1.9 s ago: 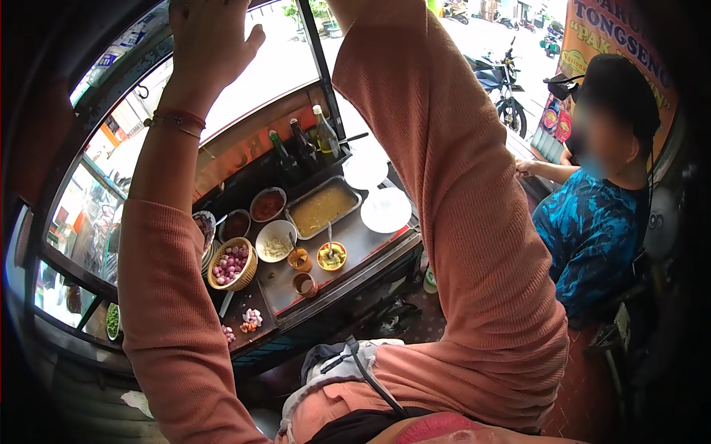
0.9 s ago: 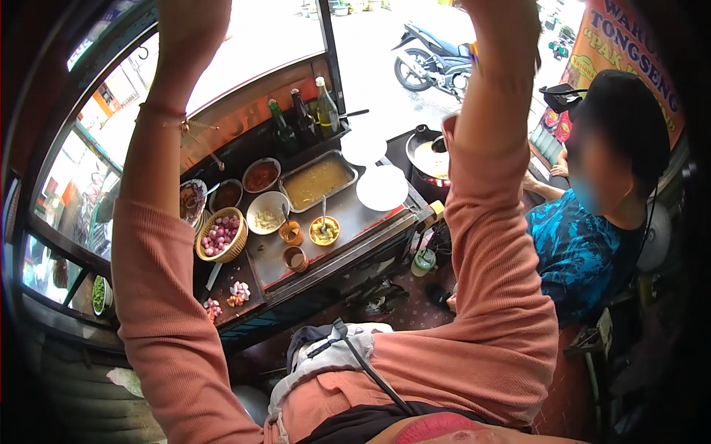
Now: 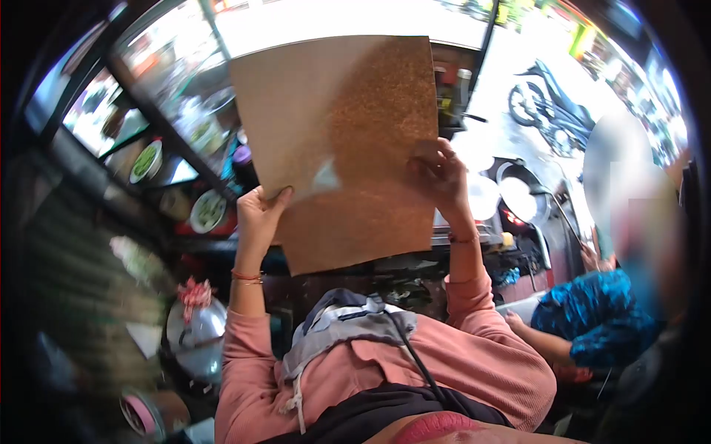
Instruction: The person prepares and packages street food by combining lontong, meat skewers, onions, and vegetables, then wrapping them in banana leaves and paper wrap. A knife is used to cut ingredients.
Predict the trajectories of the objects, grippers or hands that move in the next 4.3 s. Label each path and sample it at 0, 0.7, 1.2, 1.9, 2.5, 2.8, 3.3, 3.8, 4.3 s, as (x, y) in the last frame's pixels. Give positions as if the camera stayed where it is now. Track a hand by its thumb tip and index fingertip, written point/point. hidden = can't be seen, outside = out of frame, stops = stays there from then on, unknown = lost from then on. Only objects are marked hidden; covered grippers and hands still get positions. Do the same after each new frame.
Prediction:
brown paper wrap: (339, 150) (180, 204) (192, 242) (225, 255) (222, 270) (213, 288) (211, 274) (194, 264) (186, 271)
white bowl: (209, 211) (209, 211) (209, 211) (209, 211) (209, 211) (209, 211) (203, 213) (166, 229) (166, 224)
sliced lontong pieces: (209, 212) (209, 212) (209, 212) (209, 212) (209, 212) (209, 212) (202, 214) (175, 246) (172, 255)
left hand: (289, 190)/(287, 188) (214, 253)/(199, 224) (177, 245)/(181, 237) (194, 255)/(189, 238) (199, 273)/(204, 261) (199, 297)/(200, 284) (193, 288)/(193, 276) (173, 261)/(177, 245) (164, 263)/(171, 247)
right hand: (413, 166)/(420, 142) (213, 221)/(208, 209) (206, 224)/(206, 211) (215, 227)/(218, 218) (220, 267)/(213, 259) (199, 244)/(202, 243) (211, 225)/(211, 230) (184, 229)/(178, 219) (181, 224)/(175, 214)

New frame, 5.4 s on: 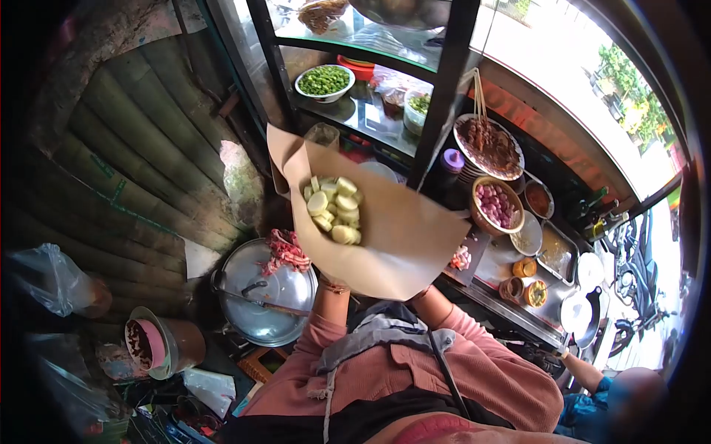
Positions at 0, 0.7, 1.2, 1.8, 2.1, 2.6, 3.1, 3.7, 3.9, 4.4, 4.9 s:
brown paper wrap: (369, 228) (463, 248) (491, 259) (478, 261) (497, 250) (506, 234) (501, 235) (504, 275) (505, 295) (508, 305) (506, 309)
sliced lontong pieces: (333, 210) (499, 234) (503, 267) (505, 298) (521, 281) hidden hidden hidden hidden hidden hidden
left hand: (305, 224)/(330, 198) (447, 285)/(442, 247) (463, 302)/(461, 255) (449, 288)/(456, 256) (492, 289)/(482, 248) (501, 292)/(496, 263) (490, 286)/(479, 249) (481, 302)/(472, 264) (482, 322)/(484, 279) (489, 307)/(499, 289) (496, 319)/(504, 302)
right hand: (372, 229)/(373, 228) (484, 284)/(512, 258) (487, 317)/(539, 283) (500, 297)/(499, 268) (538, 279)/(519, 255) (521, 296)/(544, 249) (517, 290)/(537, 274) (551, 309)/(567, 267) (548, 295)/(536, 277) (550, 286)/(529, 281) (539, 310)/(534, 299)

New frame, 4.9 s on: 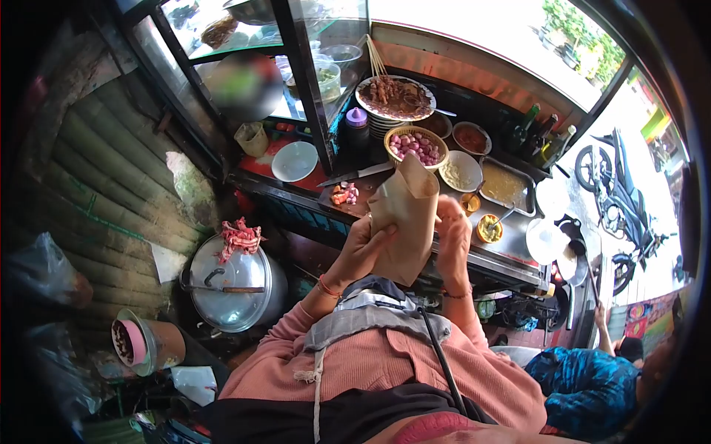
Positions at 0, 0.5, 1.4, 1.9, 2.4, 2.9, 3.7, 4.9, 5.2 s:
brown paper wrap: (402, 222) (402, 289) (260, 419) (230, 442) outside outside (223, 396) (191, 390) (248, 366)
left hand: (391, 233)/(400, 216) (396, 288)/(401, 284) (236, 416)/(239, 414) (214, 443)/(216, 437) outside outside (203, 393)/(207, 387) (189, 398)/(189, 389) (248, 379)/(243, 362)
right hand: (437, 212)/(428, 203) (411, 287)/(408, 286) (250, 413)/(248, 411) (185, 408)/(184, 403) (180, 408)/(180, 408) (165, 405)/(168, 403) (226, 420)/(231, 401) (213, 390)/(221, 386) (243, 373)/(246, 364)

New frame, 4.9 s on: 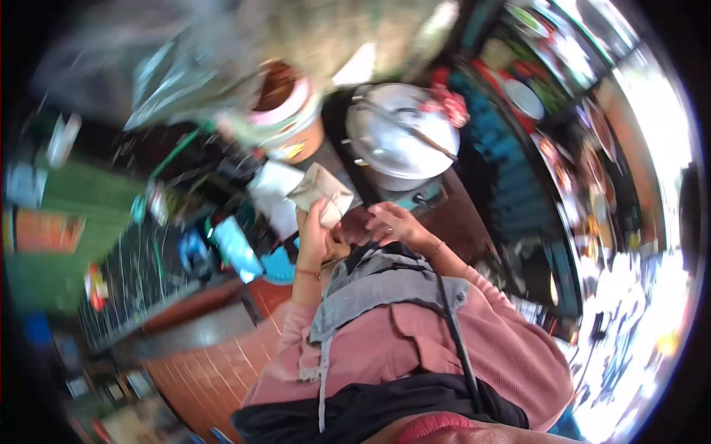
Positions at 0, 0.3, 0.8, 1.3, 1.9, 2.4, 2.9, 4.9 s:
brown paper wrap: (322, 193) (430, 207) (337, 183) (252, 176) (258, 183) stops
left hand: (321, 200)/(320, 191) (427, 220)/(422, 201) (348, 187)/(332, 190) (261, 175)/(241, 189) (476, 216)/(475, 210) (526, 238)/(521, 240) (532, 221)/(524, 220) (396, 192)/(392, 188)
right hand: (377, 207)/(371, 211) (445, 208)/(431, 204) (471, 200)/(465, 198) (458, 212)/(453, 211) (480, 232)/(470, 236) (521, 240)/(510, 242) (526, 234)/(515, 235) (519, 235)/(518, 235)

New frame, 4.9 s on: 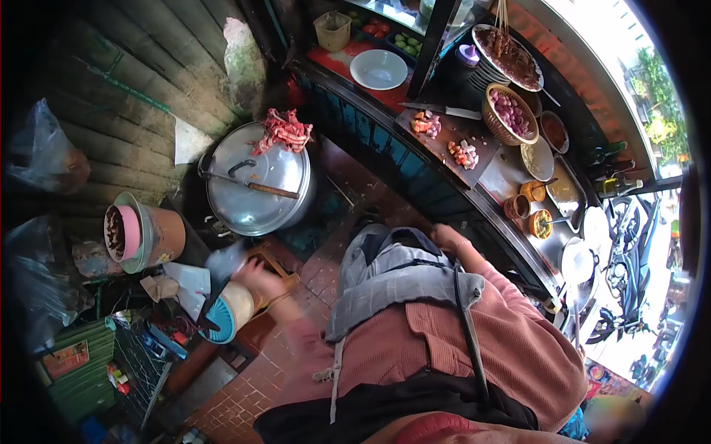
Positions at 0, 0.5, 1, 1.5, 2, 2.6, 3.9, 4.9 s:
pile of chopped shallots and tomato: (425, 123) (425, 123) (425, 123) (425, 123) (425, 123) (425, 123) (416, 125) (408, 157)
small clear plastic bag: (226, 262) (381, 166) (388, 159) (405, 164) (405, 171) (419, 171) (403, 173) (404, 175)
left hand: (244, 265)/(242, 261) (374, 174)/(372, 179) (376, 153)/(385, 160) (390, 139)/(399, 143) (396, 160)/(401, 148) (438, 181)/(431, 150) (423, 157)/(417, 155) (423, 154)/(420, 143)
right hand: (430, 237)/(431, 235) (397, 173)/(401, 180) (406, 167)/(406, 169) (421, 154)/(414, 159) (421, 172)/(427, 167) (420, 159)/(424, 155) (420, 132)/(424, 133) (415, 142)/(414, 141)

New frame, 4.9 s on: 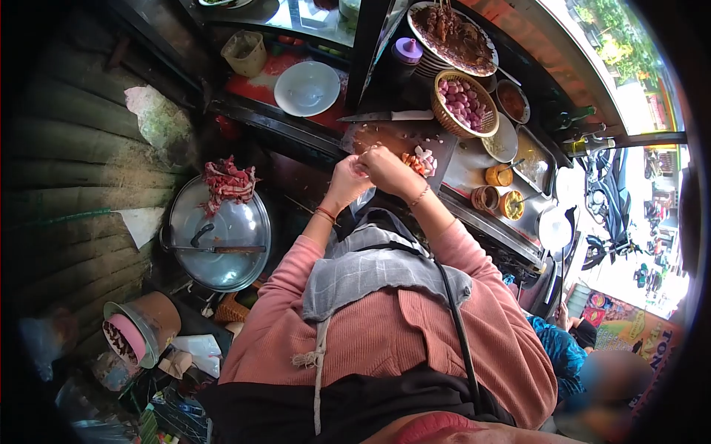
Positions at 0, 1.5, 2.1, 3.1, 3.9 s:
pile of chopped shallots and tomato: (362, 178) (318, 101) stops
small clear plastic bag: (362, 198) (317, 99) stops
small clear plastic bag: hidden (205, 366) (204, 360) (321, 221) (379, 204)
left hand: (378, 181)/(371, 168) (210, 356)/(208, 365) (208, 366)/(213, 369) (326, 228)/(330, 227) (364, 206)/(362, 195)
right hand: (366, 170)/(365, 168) (373, 117)/(375, 114) (383, 138)/(386, 135) (326, 218)/(336, 216) (377, 216)/(385, 209)

